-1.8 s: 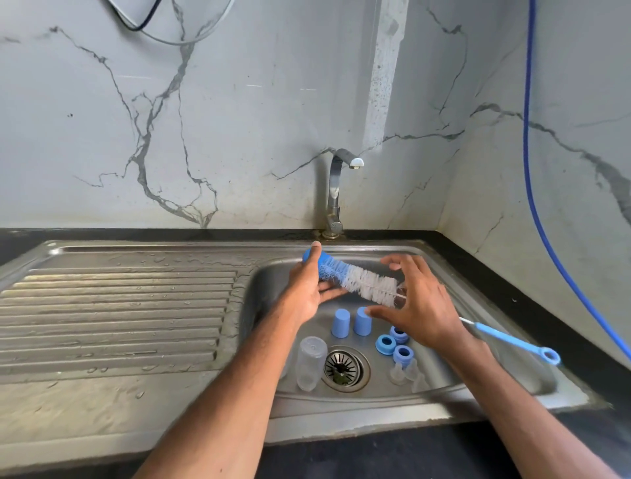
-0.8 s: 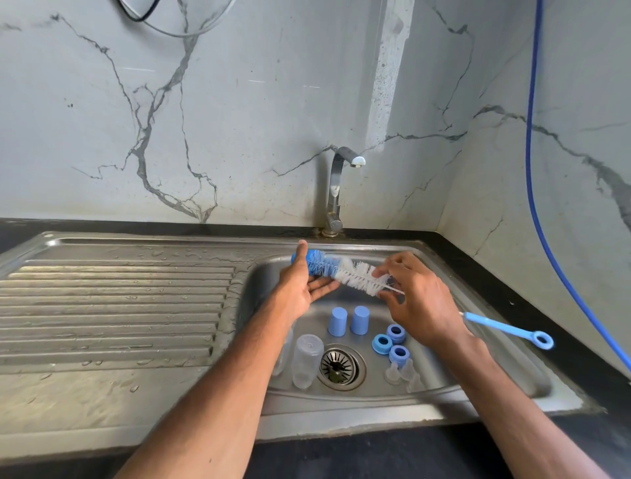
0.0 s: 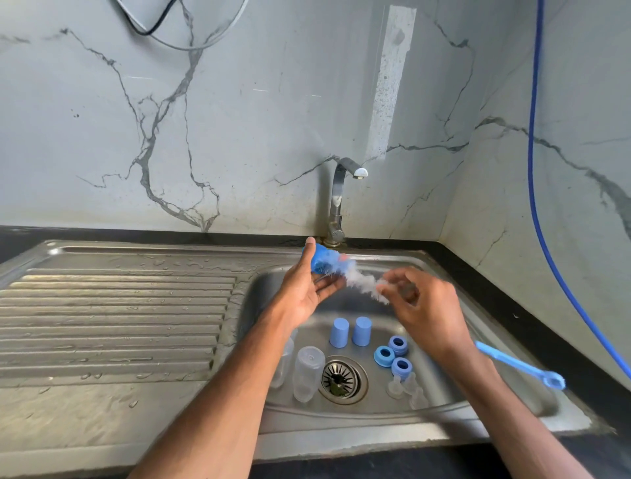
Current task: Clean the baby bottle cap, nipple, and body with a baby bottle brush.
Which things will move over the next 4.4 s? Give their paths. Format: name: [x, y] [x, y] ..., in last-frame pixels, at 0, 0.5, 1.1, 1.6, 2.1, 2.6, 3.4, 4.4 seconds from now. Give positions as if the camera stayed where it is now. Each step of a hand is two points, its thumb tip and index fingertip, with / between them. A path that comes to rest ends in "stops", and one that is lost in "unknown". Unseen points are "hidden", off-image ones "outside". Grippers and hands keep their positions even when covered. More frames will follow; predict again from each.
blue and white bottle brush: [369, 284] [374, 283] [381, 292] [393, 310] [387, 319] [387, 309] [386, 303] [387, 304]
dark blue domed bottle cap: [321, 259] [324, 253] [328, 265] [334, 296] [346, 318] [344, 310] [345, 302] [347, 302]
left hand: [315, 239]/[333, 255] [330, 239]/[335, 252] [337, 250]/[339, 263] [348, 284]/[344, 294] [360, 342]/[348, 307] [348, 296]/[350, 309] [345, 298]/[353, 288] [349, 310]/[355, 289]
right hand: [381, 286]/[386, 279] [378, 305]/[384, 284] [373, 304]/[378, 280] [394, 300]/[405, 315] [388, 312]/[398, 329] [375, 311]/[382, 313] [383, 302]/[388, 308] [381, 304]/[387, 311]

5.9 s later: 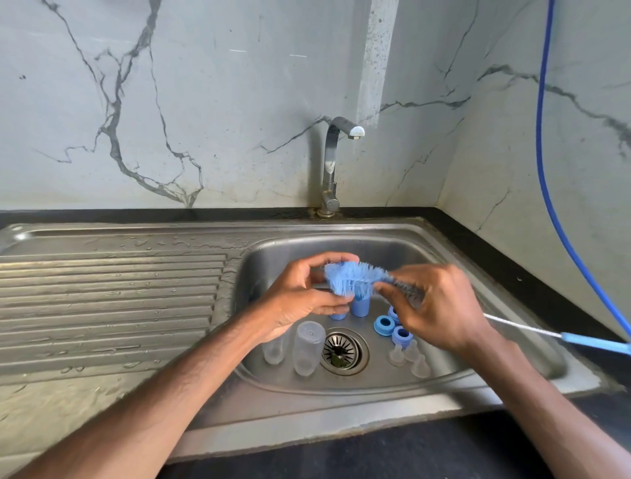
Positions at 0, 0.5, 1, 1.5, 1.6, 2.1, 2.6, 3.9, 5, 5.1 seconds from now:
blue and white bottle brush: [383, 279] [393, 265] [396, 264] [390, 269] [376, 285] [381, 282] [385, 275] [397, 268] [415, 266] [414, 268]
dark blue domed bottle cap: [333, 278] [349, 284] [350, 284] [348, 288] [340, 293] [343, 290] [351, 296] [351, 284] [341, 282] [338, 281]
left hand: [350, 301]/[353, 263] [359, 302]/[352, 266] [356, 306]/[352, 268] [361, 306]/[352, 271] [359, 307]/[350, 271] [363, 305]/[356, 271] [357, 320]/[351, 276] [362, 308]/[354, 286] [352, 302]/[346, 274] [348, 302]/[342, 273]
right hand: [382, 277]/[397, 293] [387, 266]/[400, 281] [389, 264]/[409, 284] [384, 272]/[401, 288] [374, 284]/[393, 297] [378, 285]/[394, 295] [384, 275]/[401, 291] [388, 270]/[418, 292] [406, 263]/[430, 284] [405, 264]/[426, 285]

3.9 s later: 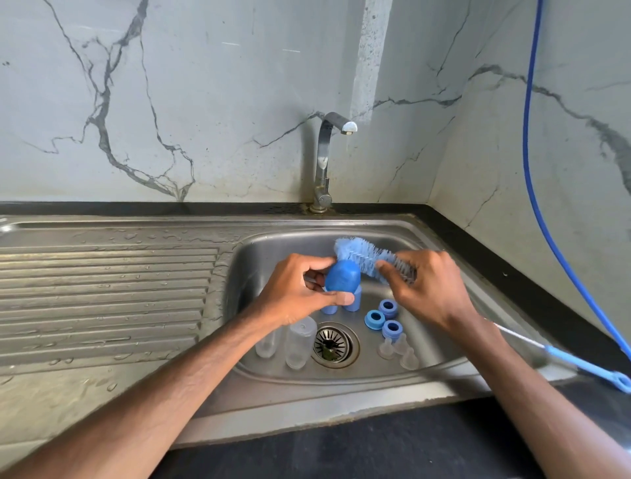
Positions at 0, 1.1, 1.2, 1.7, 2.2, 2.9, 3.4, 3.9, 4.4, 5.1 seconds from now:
blue and white bottle brush: [387, 262] [404, 261] [403, 263] [387, 270] [386, 270] [387, 261] [365, 267] [383, 268] [369, 279] [384, 267]
dark blue domed bottle cap: [342, 278] [336, 276] [332, 275] [322, 281] [306, 312] [309, 303] stops
light blue flat-topped bottle cap: [329, 308] [329, 308] [329, 308] [329, 308] [329, 308] [325, 252] [335, 268] [345, 257] [325, 260] [341, 262]
left hand: [353, 301]/[345, 280] [343, 296]/[337, 268] [339, 296]/[333, 267] [320, 296]/[320, 274] [320, 317]/[316, 288] [325, 252]/[321, 247] [337, 252]/[334, 271] [336, 257]/[340, 246] [319, 257]/[322, 245] [331, 262]/[335, 250]
right hand: [378, 264]/[407, 286] [396, 257]/[419, 278] [395, 259]/[415, 279] [381, 268]/[400, 287] [381, 266]/[402, 286] [381, 260]/[406, 276] [371, 283]/[388, 287] [369, 267]/[393, 284] [360, 280]/[382, 292] [373, 268]/[403, 288]

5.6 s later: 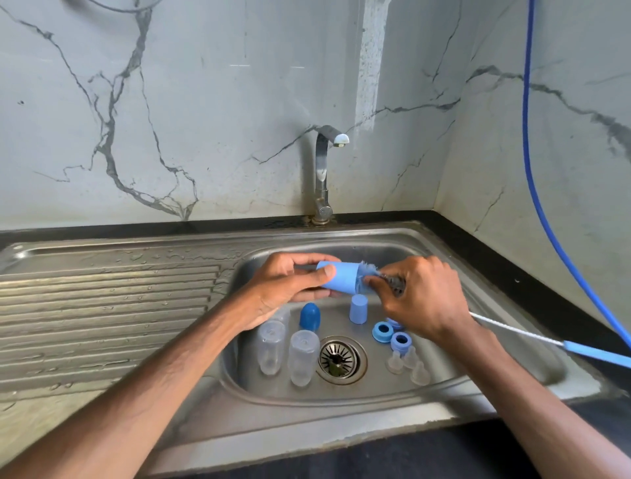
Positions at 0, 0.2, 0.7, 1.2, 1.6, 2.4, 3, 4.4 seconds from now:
blue and white bottle brush: [382, 278] [374, 294] [369, 292] [371, 299] [373, 294] [379, 293] [376, 277] [374, 279]
light blue flat-topped bottle cap: [338, 277] [328, 287] [331, 284] [326, 294] [328, 289] [322, 277] [278, 241] [324, 279]
left hand: [329, 274]/[335, 265] [322, 277]/[327, 270] [325, 286]/[332, 272] [327, 268]/[325, 306] [327, 272]/[328, 294] [318, 264]/[323, 275] [279, 241]/[281, 238] [314, 271]/[331, 268]
right hand: [369, 279]/[394, 297] [353, 302]/[384, 311] [369, 293]/[374, 297] [364, 289]/[366, 295] [365, 298]/[363, 289] [351, 315]/[365, 279] [370, 284]/[398, 306] [360, 287]/[370, 271]

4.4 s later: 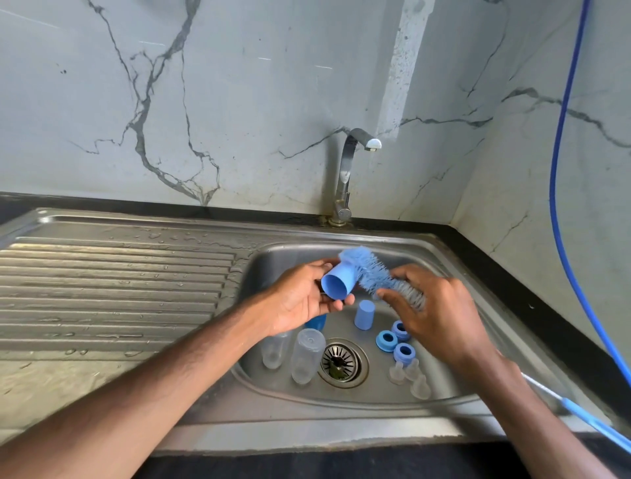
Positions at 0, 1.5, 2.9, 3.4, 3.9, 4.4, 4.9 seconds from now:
blue and white bottle brush: [392, 286] [380, 304] [381, 305] [396, 289] [398, 288] [395, 289] [388, 294]
light blue flat-topped bottle cap: [340, 279] [339, 271] [330, 275] [341, 283] [349, 293] [344, 286] [348, 295]
left hand: [331, 270]/[348, 270] [325, 268]/[347, 275] [318, 248]/[339, 276] [344, 247]/[366, 282] [363, 306]/[365, 287] [361, 299]/[359, 278] [358, 310]/[353, 294]
right hand: [378, 292]/[388, 277] [367, 304]/[378, 288] [365, 307]/[377, 289] [378, 291]/[393, 277] [381, 291]/[395, 283] [378, 294]/[391, 286] [373, 296]/[386, 285]

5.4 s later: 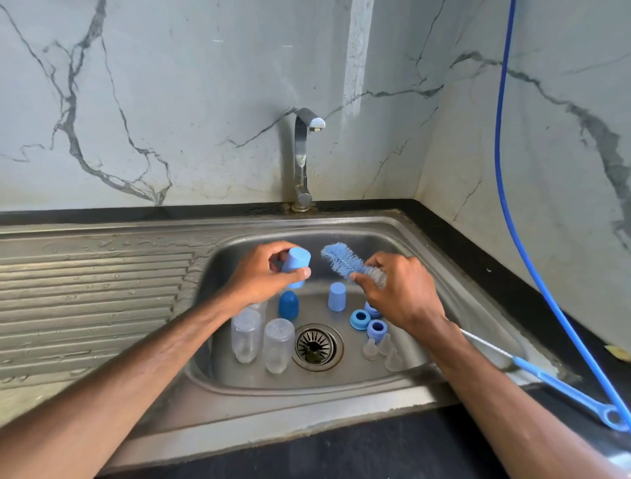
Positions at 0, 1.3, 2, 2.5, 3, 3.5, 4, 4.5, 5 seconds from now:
blue and white bottle brush: [365, 270] [374, 263] [353, 271] [356, 278] [329, 273] [334, 271] [354, 274] [339, 270] [341, 274]
light blue flat-topped bottle cap: [296, 265] [306, 299] stops
light blue flat-topped bottle cap: [337, 296] [346, 282] [285, 245] [308, 258] [270, 251] [283, 256] [301, 242] [285, 243] [293, 237]
left hand: [307, 275]/[303, 256] [352, 286]/[342, 280] [286, 235]/[288, 248] [316, 247]/[321, 258] [279, 235]/[280, 252] [285, 236]/[285, 253] [299, 229]/[316, 247] [287, 227]/[295, 242] [290, 221]/[308, 233]
right hand: [355, 272]/[368, 271] [368, 263]/[379, 261] [360, 285]/[341, 259] [353, 286]/[347, 252] [346, 306]/[341, 267] [351, 293]/[346, 265] [379, 271]/[401, 297] [347, 290]/[347, 265] [362, 277]/[361, 301]

